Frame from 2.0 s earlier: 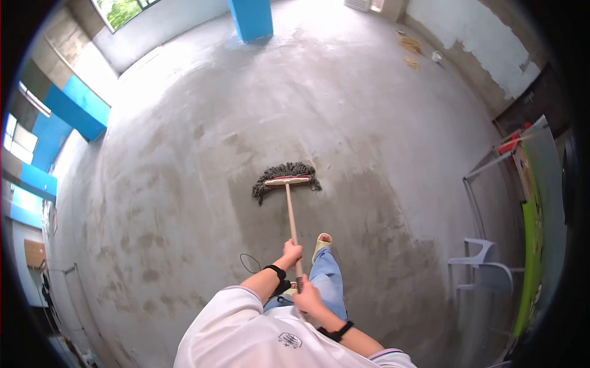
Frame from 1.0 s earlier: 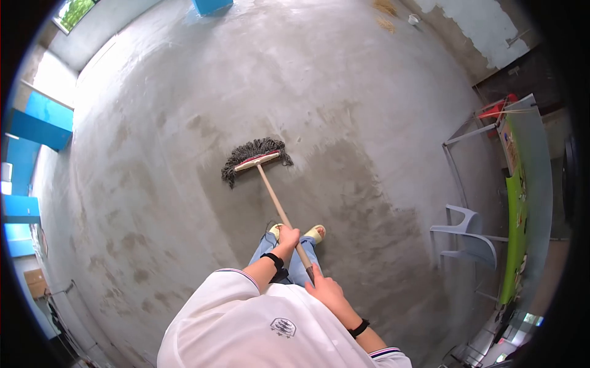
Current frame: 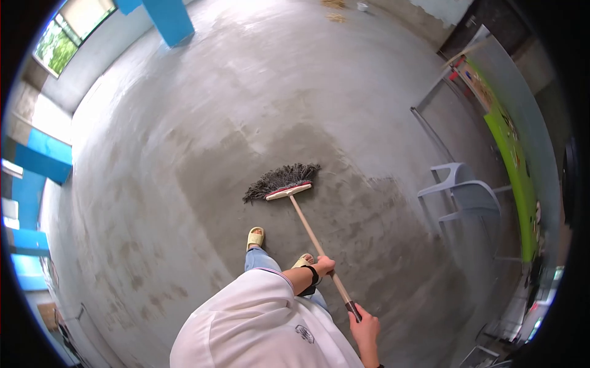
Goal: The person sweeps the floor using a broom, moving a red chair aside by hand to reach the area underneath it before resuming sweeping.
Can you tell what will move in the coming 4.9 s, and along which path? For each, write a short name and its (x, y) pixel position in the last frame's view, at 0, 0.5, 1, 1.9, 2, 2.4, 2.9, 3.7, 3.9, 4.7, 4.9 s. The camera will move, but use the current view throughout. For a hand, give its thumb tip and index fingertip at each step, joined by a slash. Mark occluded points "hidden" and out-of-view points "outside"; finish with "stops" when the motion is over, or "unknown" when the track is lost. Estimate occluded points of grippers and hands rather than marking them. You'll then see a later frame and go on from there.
wooden-handled string mop: (303, 219) (304, 199) (311, 217) (338, 273) (344, 287) (359, 308) (369, 270) (358, 170) (380, 188) (444, 292) (437, 289)
left hand: (330, 262)/(322, 259) (314, 243)/(307, 240) (334, 242)/(332, 242) (357, 305)/(355, 292) (362, 321)/(360, 311) (362, 350)/(357, 345) (356, 317)/(355, 311) (376, 208)/(361, 200) (400, 225)/(379, 217) (444, 327)/(435, 318) (436, 316)/(428, 327)
right hand: (350, 314)/(357, 304) (333, 292)/(339, 282) (347, 282)/(351, 271) (371, 353)/(377, 342) (373, 366)/(379, 356) outside (363, 356)/(371, 349) (403, 249)/(407, 232) (431, 265)/(436, 248) (460, 351)/(465, 342) (445, 352)/(451, 345)

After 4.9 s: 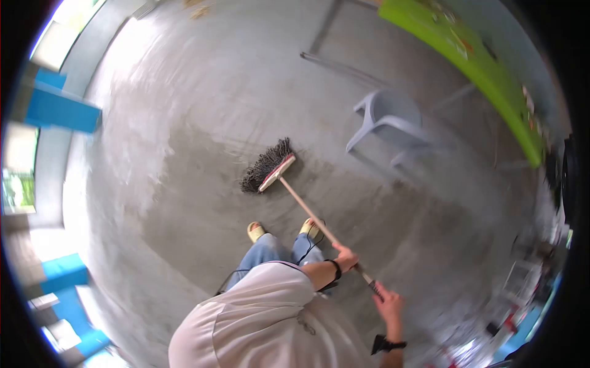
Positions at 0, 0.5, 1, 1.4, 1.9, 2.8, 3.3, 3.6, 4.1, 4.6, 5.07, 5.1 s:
wooden-handled string mop: (300, 201) (330, 210) (340, 216) (349, 227) (373, 224) (462, 261) (456, 256) (453, 260) (456, 274) (473, 289) (483, 290) (483, 289)
left hand: (345, 239)/(349, 257) (352, 236)/(335, 228) (357, 233)/(340, 227) (373, 248)/(365, 233) (389, 228)/(378, 224) (472, 286)/(467, 279) (459, 279)/(457, 271) (452, 276)/(450, 269) (459, 274)/(454, 272) (477, 292)/(476, 289) (484, 294)/(483, 289) (484, 293)/(483, 289)
right hand: (375, 297)/(378, 283) (376, 266)/(377, 256) (382, 260)/(381, 249) (381, 253)/(379, 242) (428, 263)/(426, 252) (491, 301)/(493, 294) (476, 296)/(477, 289) (465, 295)/(467, 288) (470, 290)/(471, 284) (477, 300)/(477, 294) (484, 299)/(485, 292) (485, 299)/(486, 292)

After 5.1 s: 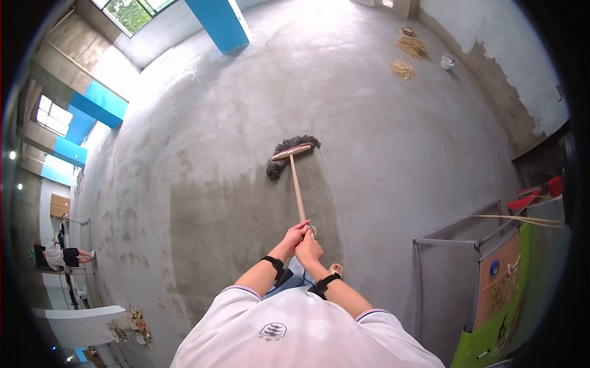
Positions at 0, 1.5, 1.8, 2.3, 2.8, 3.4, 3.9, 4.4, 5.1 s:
wooden-handled string mop: (295, 178) (282, 121) (280, 120) (253, 172) (239, 271) (247, 253) (242, 185) (264, 149) (186, 259)
left hand: (307, 226)/(310, 220) (315, 173)/(320, 175) (309, 163)/(306, 167) (249, 236)/(244, 226) outside outside (243, 286)/(239, 286) (249, 195)/(251, 202) (143, 337)/(144, 340)
right hand: (301, 241)/(311, 230) (309, 150)/(308, 158) (299, 148)/(303, 161) (258, 210)/(261, 216) (256, 329)/(260, 330) (269, 325)/(280, 318) (256, 250)/(265, 245) (260, 191)/(271, 189) (179, 311)/(195, 307)

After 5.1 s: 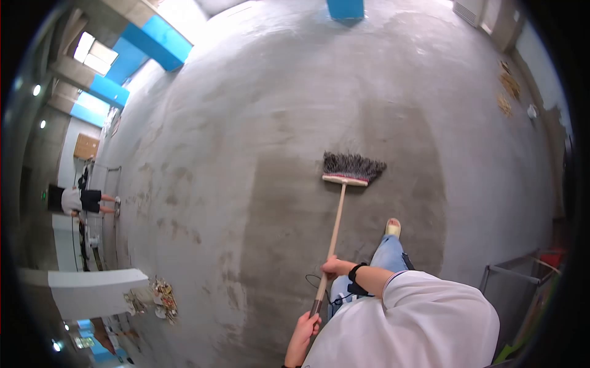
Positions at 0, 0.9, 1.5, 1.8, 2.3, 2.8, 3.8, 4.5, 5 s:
wooden-handled string mop: (339, 213) (328, 202) (337, 137) (343, 155) (311, 175) (268, 219) (274, 164) (279, 167) (224, 216)
left hand: (316, 313)/(319, 316) (316, 309)/(312, 308) (317, 186)/(313, 190) (320, 222)/(315, 221) (275, 238)/(269, 240) (238, 290)/(236, 292) (236, 217)/(232, 221) (247, 214)/(244, 215) (194, 268)/(193, 266)
right hand: (321, 268)/(331, 259) (320, 269)/(330, 262) (321, 166)/(332, 160) (322, 191)/(326, 178) (287, 211)/(287, 203) (250, 264)/(252, 263) (255, 198)/(254, 197) (258, 196)/(271, 191) (209, 250)/(219, 249)

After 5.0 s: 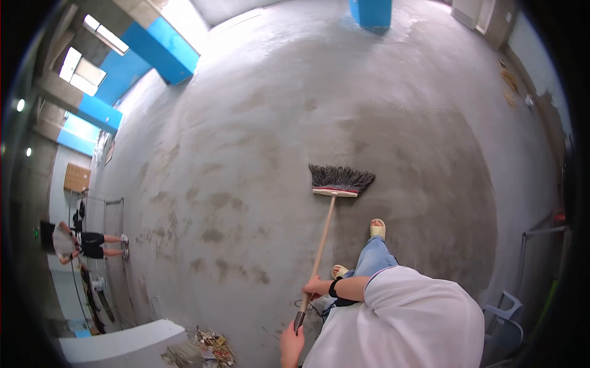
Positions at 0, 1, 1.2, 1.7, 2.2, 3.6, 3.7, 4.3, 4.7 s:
wooden-handled string mop: (325, 228) (325, 154) (325, 118) (342, 113) (318, 129) (271, 262) (272, 259) (273, 199) (269, 155)
left hand: (304, 326)/(297, 323) (315, 235)/(310, 236) (315, 181)/(311, 185) (322, 172)/(312, 175) (290, 196)/(281, 198) (282, 299)/(283, 295) (283, 298)/(283, 295) (279, 251)/(282, 247) (282, 212)/(285, 209)
right hand: (303, 289)/(316, 282) (316, 210)/(323, 206) (330, 173)/(336, 169) (360, 159)/(358, 159) (294, 171)/(297, 174) (254, 340)/(264, 336) (253, 339)/(262, 335) (252, 287)/(262, 283) (257, 224)/(269, 220)

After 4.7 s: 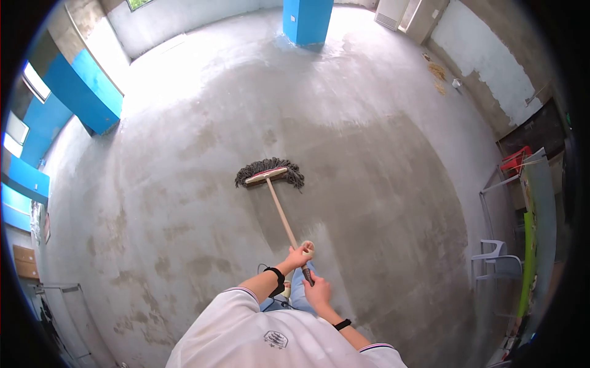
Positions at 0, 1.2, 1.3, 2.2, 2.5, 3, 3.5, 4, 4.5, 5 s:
wooden-handled string mop: (277, 203) (227, 118) (231, 124) (314, 236) (313, 234) (296, 187) (274, 154) (305, 246) (321, 302) (284, 267)
left hand: (312, 257)/(309, 252) (241, 161)/(243, 154) (247, 160)/(247, 151) (344, 287)/(339, 287) (334, 300)/(328, 300) (317, 250)/(313, 250) (291, 193)/(291, 192) (331, 286)/(332, 276) (350, 339)/(347, 333) (311, 301)/(309, 296)
right hand: (305, 280)/(312, 271) (229, 172)/(239, 163) (236, 172)/(245, 164) (351, 321)/(358, 310) (336, 329)/(342, 321) (321, 276)/(328, 268) (289, 222)/(296, 208) (341, 325)/(343, 309) outside/(367, 360) (332, 342)/(330, 328)

